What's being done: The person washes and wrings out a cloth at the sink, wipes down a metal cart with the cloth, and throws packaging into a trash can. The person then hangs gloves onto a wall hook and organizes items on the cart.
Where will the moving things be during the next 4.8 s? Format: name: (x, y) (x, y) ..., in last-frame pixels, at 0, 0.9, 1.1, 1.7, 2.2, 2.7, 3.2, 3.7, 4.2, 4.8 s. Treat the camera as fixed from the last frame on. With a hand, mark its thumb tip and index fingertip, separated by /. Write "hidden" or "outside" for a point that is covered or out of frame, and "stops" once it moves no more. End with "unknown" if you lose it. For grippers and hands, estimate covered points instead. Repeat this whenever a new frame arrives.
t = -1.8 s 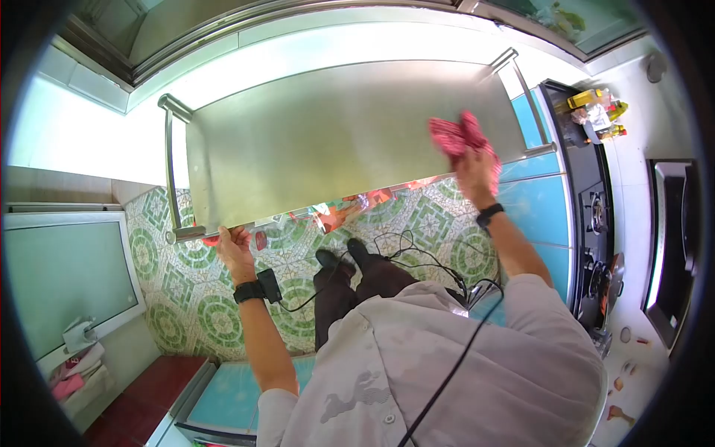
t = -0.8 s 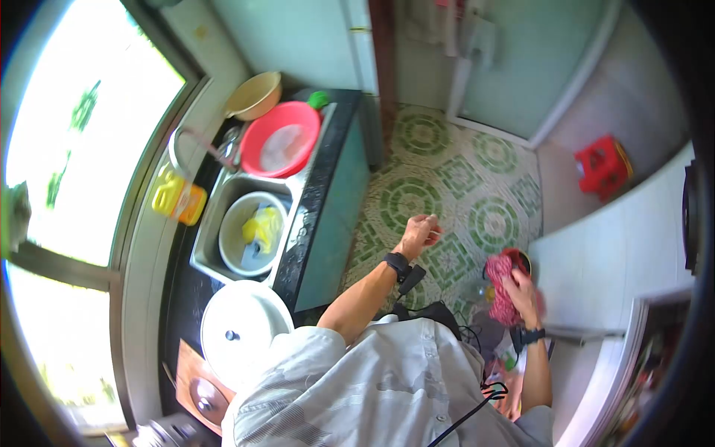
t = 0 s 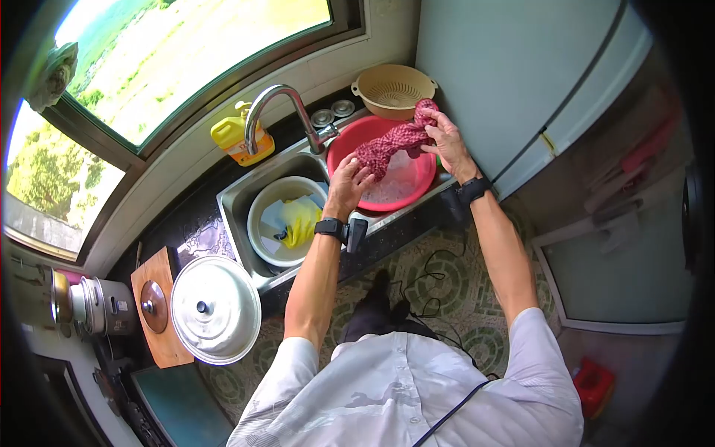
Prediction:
red checkered cloth: (395, 141) (364, 182) (361, 175) (363, 161) (373, 162) stops
yellow and grey cloth: (299, 221) (299, 221) (299, 221) (299, 221) (297, 220) (282, 230) (284, 214) (297, 242) (297, 224) (286, 212)
left hand: (355, 159)/(358, 154) (368, 167)/(373, 178) (362, 160)/(375, 160) (323, 163)/(326, 167) (282, 227)/(291, 231) (274, 230)/(283, 225) (270, 225)/(273, 222) (297, 236)/(296, 231) (289, 235)/(280, 235) (269, 203)/(271, 204)
right hand: (428, 130)/(422, 116) (383, 174)/(382, 171) (371, 154)/(367, 154) (376, 155)/(375, 152) (304, 219)/(304, 212) (265, 234)/(268, 238) (300, 220)/(291, 203) (276, 231)/(278, 236) (311, 224)/(303, 214) (291, 196)/(287, 202)

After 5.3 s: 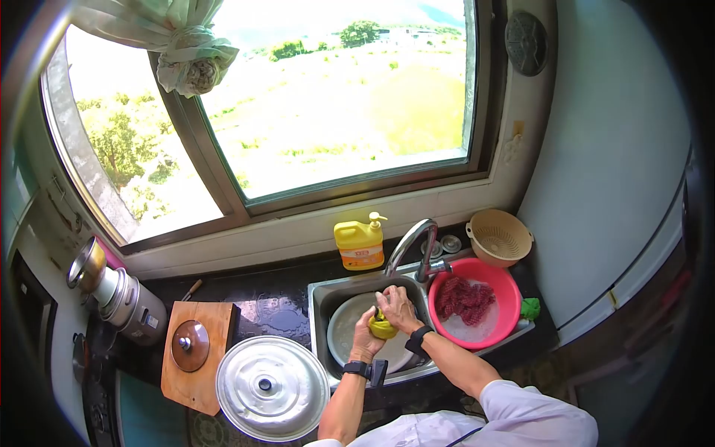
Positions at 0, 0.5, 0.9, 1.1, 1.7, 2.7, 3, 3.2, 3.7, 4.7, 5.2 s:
yellow and grey cloth: (382, 325) (381, 319) (375, 327) (374, 333) (372, 313) hidden hidden hidden hidden hidden hidden
left hand: (374, 310)/(383, 304) (386, 307)/(384, 311) (379, 321)/(380, 321) (375, 326)/(376, 325) (354, 312)/(364, 308) unknown
right hand: (379, 299)/(385, 295) (379, 335)/(378, 334) (374, 344)/(377, 339) (378, 344)/(382, 341) (382, 303)/(380, 304) outside unknown

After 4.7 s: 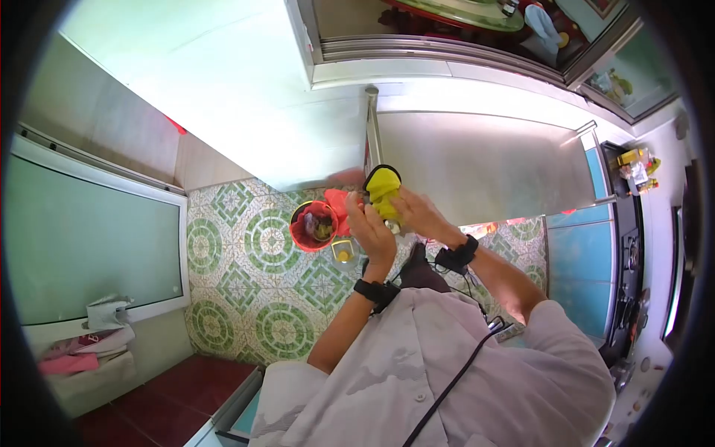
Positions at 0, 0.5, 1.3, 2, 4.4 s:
yellow and grey cloth: (383, 190) (401, 114) (390, 214) (455, 145) (549, 168)
left hand: (369, 207)/(355, 194) (382, 204)/(380, 192) (380, 204)/(379, 189) (382, 205)/(385, 192) (373, 214)/(376, 207)
right hand: (392, 198)/(394, 196) (388, 128)/(396, 119) (423, 205)/(416, 198) (459, 158)/(456, 150) (548, 179)/(550, 170)

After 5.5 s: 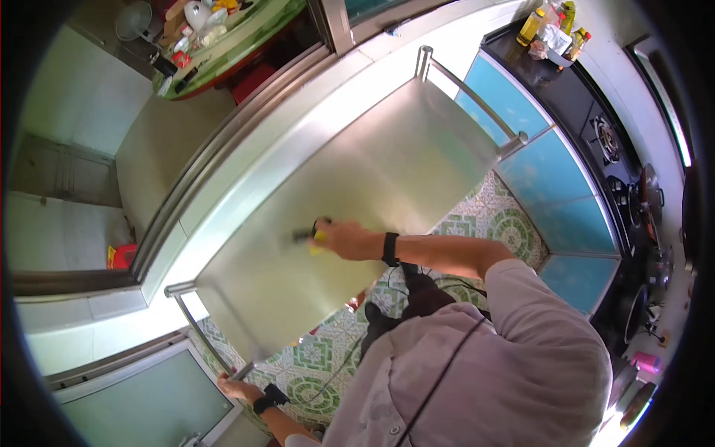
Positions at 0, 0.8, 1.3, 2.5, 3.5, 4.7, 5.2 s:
yellow and grey cloth: (317, 236) (423, 77) hidden (462, 163) (493, 149) (497, 118) (429, 74)
left hand: (220, 379)/(222, 374) (219, 381)/(220, 378) (219, 381)/(221, 377) (217, 376)/(220, 369) (217, 376)/(222, 370) (448, 178)/(440, 173) (447, 167)/(437, 164)
right hand: (332, 227)/(330, 221) (414, 97)/(414, 91) (416, 144)/(409, 133) (462, 164)/(464, 156) (506, 176)/(503, 168) (513, 132)/(506, 123) (422, 65)/(425, 61)

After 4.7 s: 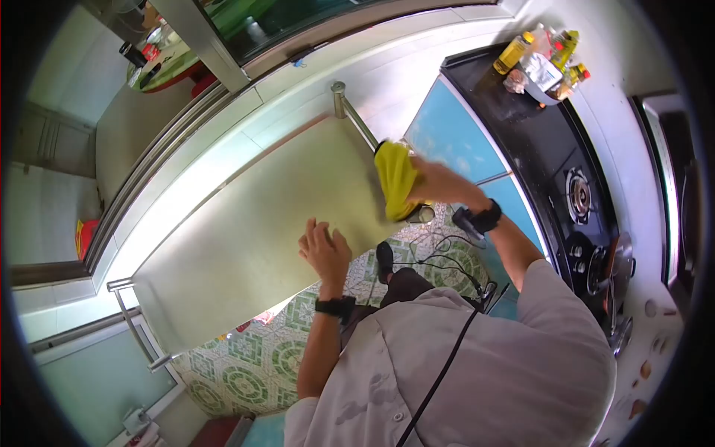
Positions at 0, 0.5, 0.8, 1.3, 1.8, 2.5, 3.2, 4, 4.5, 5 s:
yellow and grey cloth: (395, 179) (339, 111) (343, 65) (335, 111) (348, 64) (345, 124) (447, 210) outside outside outside
left hand: (331, 235)/(321, 229) (334, 222)/(323, 218) (334, 225)/(325, 221) (335, 227)/(324, 223) (335, 227)/(325, 224) (336, 223)/(329, 217) (326, 245)/(315, 241) outside outside outside
right hand: (410, 201)/(410, 185) (329, 101)/(340, 93) (336, 63)/(343, 49) (350, 136)/(339, 125) (340, 71)/(342, 74) (353, 138)/(346, 123) (448, 206)/(445, 203) outside outside outside

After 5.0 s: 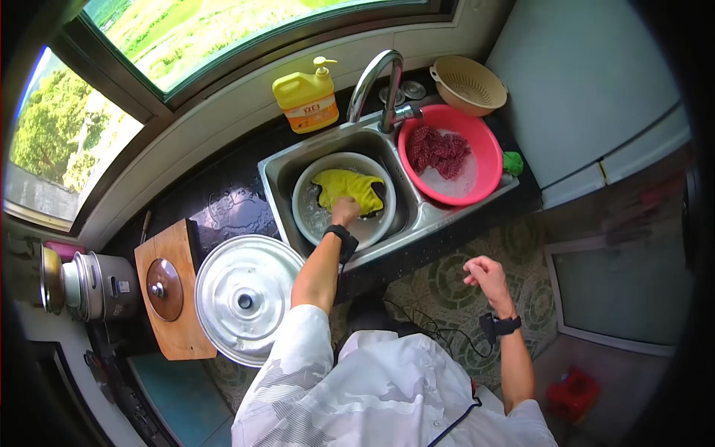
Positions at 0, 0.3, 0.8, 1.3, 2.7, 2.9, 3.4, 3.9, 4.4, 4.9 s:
yellow and grey cloth: (349, 190) (354, 203) (359, 218) (352, 210) (354, 183) (355, 182) (352, 191) stops
left hand: (356, 208)/(353, 200) (367, 227)/(362, 220) (347, 213)/(337, 200) (347, 192)/(343, 191) (344, 157)/(345, 163) (353, 161)/(345, 169) (349, 177)/(348, 183) (341, 170)/(340, 179) (350, 149)/(342, 167) (341, 169)/(338, 177)
right hand: (471, 266)/(467, 268) (480, 246)/(477, 250) (465, 208)/(462, 213) (404, 177)/(404, 184) (352, 163)/(343, 174) (350, 190)/(342, 185) (351, 208)/(353, 203) (352, 206)/(351, 186) (356, 199)/(357, 202) (351, 202)/(357, 196)

